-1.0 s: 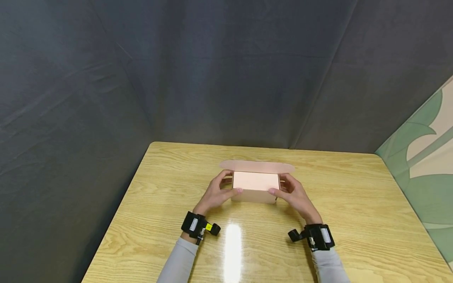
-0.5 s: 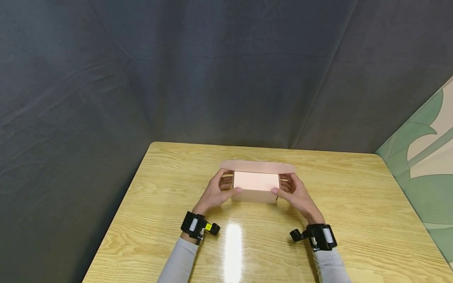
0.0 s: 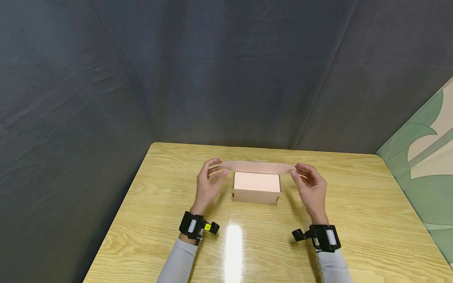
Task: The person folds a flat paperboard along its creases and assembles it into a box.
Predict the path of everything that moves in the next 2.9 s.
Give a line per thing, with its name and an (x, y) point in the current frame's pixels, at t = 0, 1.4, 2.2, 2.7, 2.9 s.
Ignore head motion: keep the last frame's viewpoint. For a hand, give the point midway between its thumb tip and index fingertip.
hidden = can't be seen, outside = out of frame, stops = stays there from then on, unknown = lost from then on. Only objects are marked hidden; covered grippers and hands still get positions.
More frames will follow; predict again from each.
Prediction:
left hand: (228, 166) (231, 169) (233, 171) (235, 171) (236, 170)
right hand: (300, 169) (295, 174) (295, 174) (291, 171) (289, 171)

